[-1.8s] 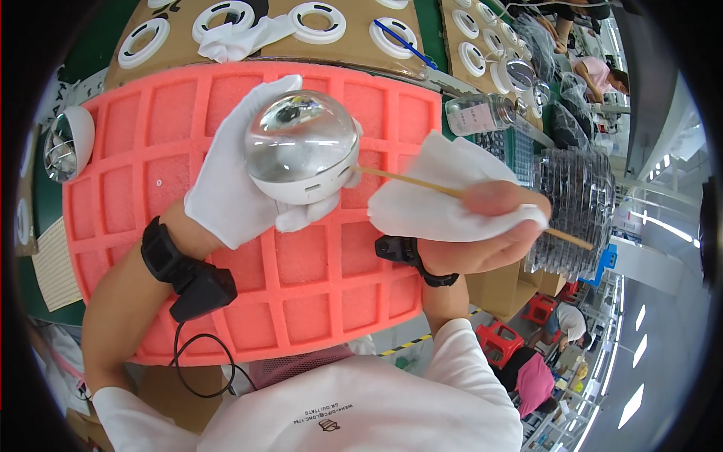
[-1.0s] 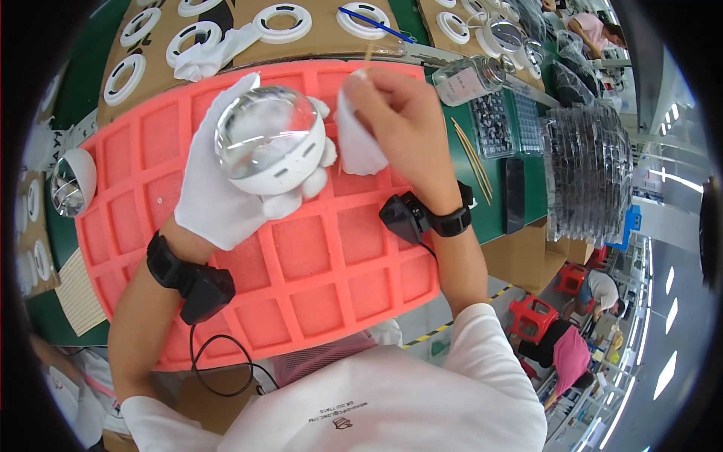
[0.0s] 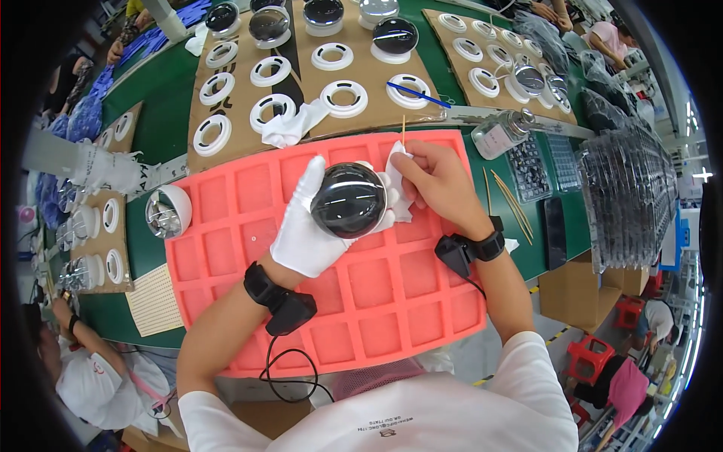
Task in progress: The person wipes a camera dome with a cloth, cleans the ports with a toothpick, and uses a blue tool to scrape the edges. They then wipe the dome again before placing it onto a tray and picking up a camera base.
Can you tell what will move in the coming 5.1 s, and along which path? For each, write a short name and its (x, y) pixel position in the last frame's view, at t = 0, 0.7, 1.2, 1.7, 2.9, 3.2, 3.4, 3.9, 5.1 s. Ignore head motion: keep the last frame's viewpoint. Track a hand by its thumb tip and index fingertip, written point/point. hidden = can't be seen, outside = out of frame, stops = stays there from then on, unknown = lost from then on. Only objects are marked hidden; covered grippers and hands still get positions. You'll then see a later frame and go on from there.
white wiping cloth: (398, 181) (399, 184) (380, 146) (425, 159) (422, 178) (415, 181) (407, 189) stops
long wooden toothpick: (403, 136) (405, 135) (383, 165) (462, 176) (418, 143) (427, 187) (422, 196) (420, 192) (415, 173)
left hand: (310, 156)/(368, 169) (331, 163)/(362, 162) (356, 202)/(350, 159) (321, 148)/(364, 155) (323, 165)/(367, 168) (319, 157)/(371, 165) (304, 152)/(368, 160) (307, 158)/(366, 162) (323, 166)/(369, 175)
right hand: (395, 160)/(395, 169) (398, 158)/(395, 169) (365, 250)/(386, 132) (424, 181)/(430, 142) (419, 140)/(404, 157) (414, 147)/(403, 142) (403, 147)/(392, 163) (401, 148)/(389, 162) (406, 154)/(395, 147)

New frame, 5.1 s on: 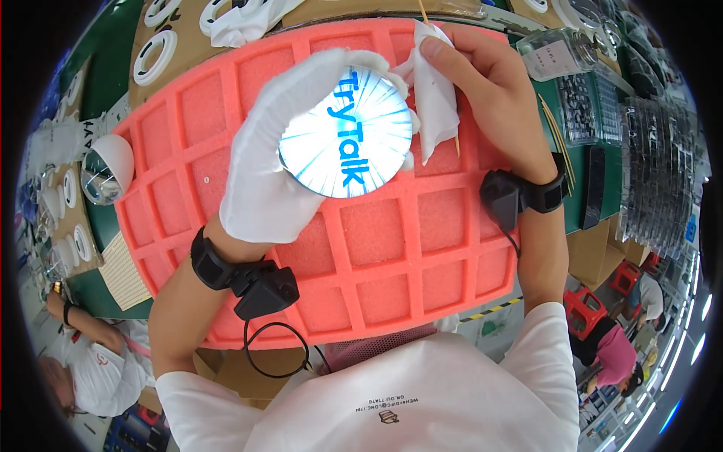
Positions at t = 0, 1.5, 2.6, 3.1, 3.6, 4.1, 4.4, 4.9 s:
white spherical device with clear dome: (347, 132) (305, 103) (339, 99) (364, 85) (344, 91) (337, 104) (344, 110) (353, 102)
white wiping cloth: (434, 96) (429, 91) (480, 72) (151, 230) outside (384, 50) outside (441, 32)
long wooden toothpick: (445, 77) (442, 76) hidden hidden hidden (398, 50) outside (455, 21)
left hand: (290, 56)/(374, 72) (267, 46)/(365, 56) (286, 51)/(363, 50) (306, 40)/(380, 46) (296, 44)/(367, 47) (287, 42)/(372, 53) (291, 45)/(375, 59) (268, 43)/(360, 32)
right hand: (434, 48)/(414, 40) (427, 56)/(406, 44) (496, 65)/(477, 49) (201, 249)/(173, 214) outside (384, 29)/(366, 44) outside (447, 2)/(427, 10)

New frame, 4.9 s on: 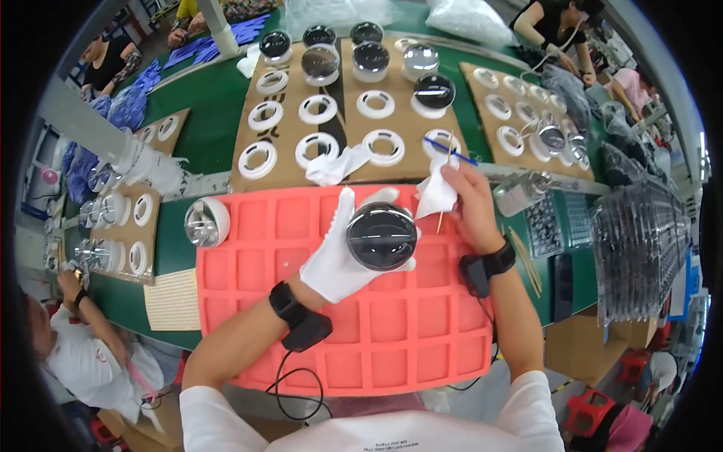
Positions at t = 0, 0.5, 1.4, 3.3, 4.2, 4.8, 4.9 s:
white spherical device with clear dome: (382, 236) (365, 248) (349, 250) (365, 265) stops
white wiping cloth: (436, 190) (420, 193) (418, 196) (414, 202) stops
long wooden toothpick: (445, 181) (427, 185) (424, 188) (419, 195) stops
left hand: (339, 191)/(389, 194) (340, 187)/(394, 215) (326, 184)/(370, 217) (348, 202)/(395, 245) (346, 198)/(392, 229) (349, 220)/(379, 222) (351, 229)/(376, 216)
right hand: (440, 169)/(429, 173) (427, 170)/(416, 178) (420, 176)/(412, 188) (415, 186)/(408, 193) stops

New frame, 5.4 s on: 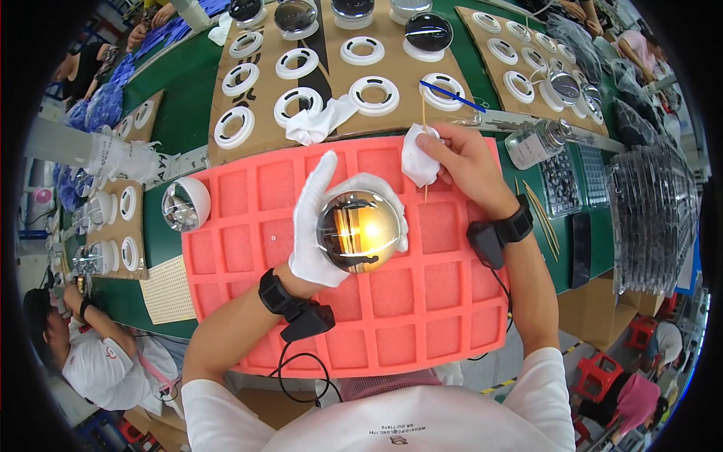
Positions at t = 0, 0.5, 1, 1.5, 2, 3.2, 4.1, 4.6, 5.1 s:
white spherical device with clear dome: (358, 231) (357, 229) (356, 229) (357, 228) (357, 227) (326, 204) (265, 184) stops
white wiping cloth: (419, 157) (420, 155) (419, 155) (411, 180) (404, 172) hidden (405, 168) stops
long wooden toothpick: (425, 148) (426, 146) (425, 147) (412, 167) (402, 166) hidden (405, 164) stops
left hand: (361, 280)/(334, 145) (359, 264)/(349, 142) (355, 227)/(367, 150) (354, 202)/(382, 163) (351, 181)/(390, 170) (411, 209)/(413, 165) (459, 244)/(474, 273) (450, 220)/(469, 246) (453, 225)/(472, 249)
right hand: (420, 136)/(411, 146) (421, 137)/(412, 147) (421, 137)/(412, 147) (414, 162)/(407, 167) (418, 161)/(400, 136) (382, 247)/(326, 138) (347, 41)/(349, 24) (424, 23)/outside (418, 18)/outside

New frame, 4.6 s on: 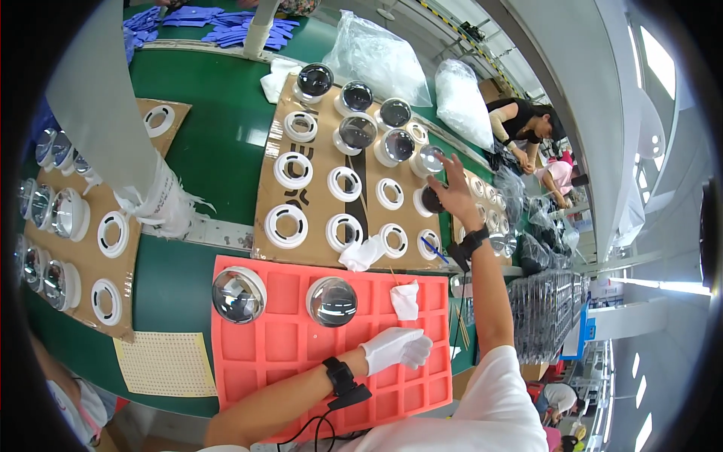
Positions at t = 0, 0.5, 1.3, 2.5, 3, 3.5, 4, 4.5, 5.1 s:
white spherical device with clear dome: (427, 162) (428, 164) (419, 333) (408, 341) stops
left hand: (420, 330)/(429, 346) (421, 333)/(430, 347) (429, 346)/(427, 317) (420, 327)/(420, 311) (421, 370)/(433, 347) (418, 374)/(436, 352) (416, 372)/(437, 343) (421, 366)/(441, 344) (417, 370)/(435, 346)
right hand: (430, 179)/(440, 156) (423, 167)/(429, 144) (441, 307)/(454, 274) (426, 349)/(455, 307) (549, 324)/(529, 296) (549, 355)/(532, 319) (547, 344)/(529, 319) (526, 319)/(503, 298) (534, 330)/(512, 313)

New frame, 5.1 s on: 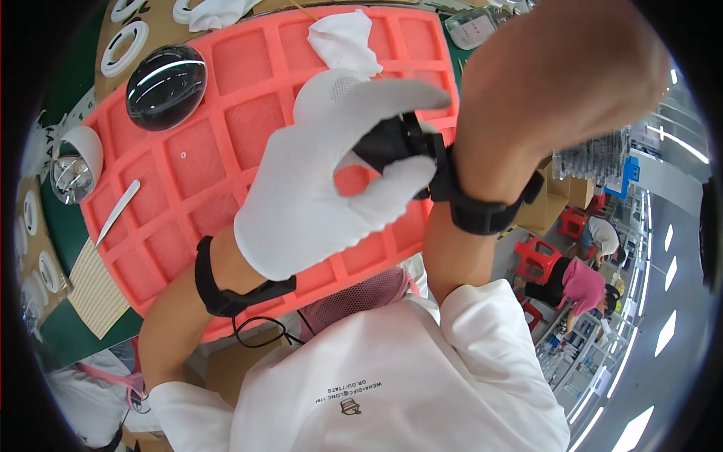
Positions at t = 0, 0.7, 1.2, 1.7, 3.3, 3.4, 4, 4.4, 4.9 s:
left hand: (385, 163)/(410, 96) (416, 224)/(428, 120) (416, 233)/(435, 121) (411, 259)/(448, 190) (409, 293)/(455, 195) (412, 290)/(459, 192) (416, 272)/(390, 204) (392, 246)/(416, 169) (396, 263)/(408, 156)

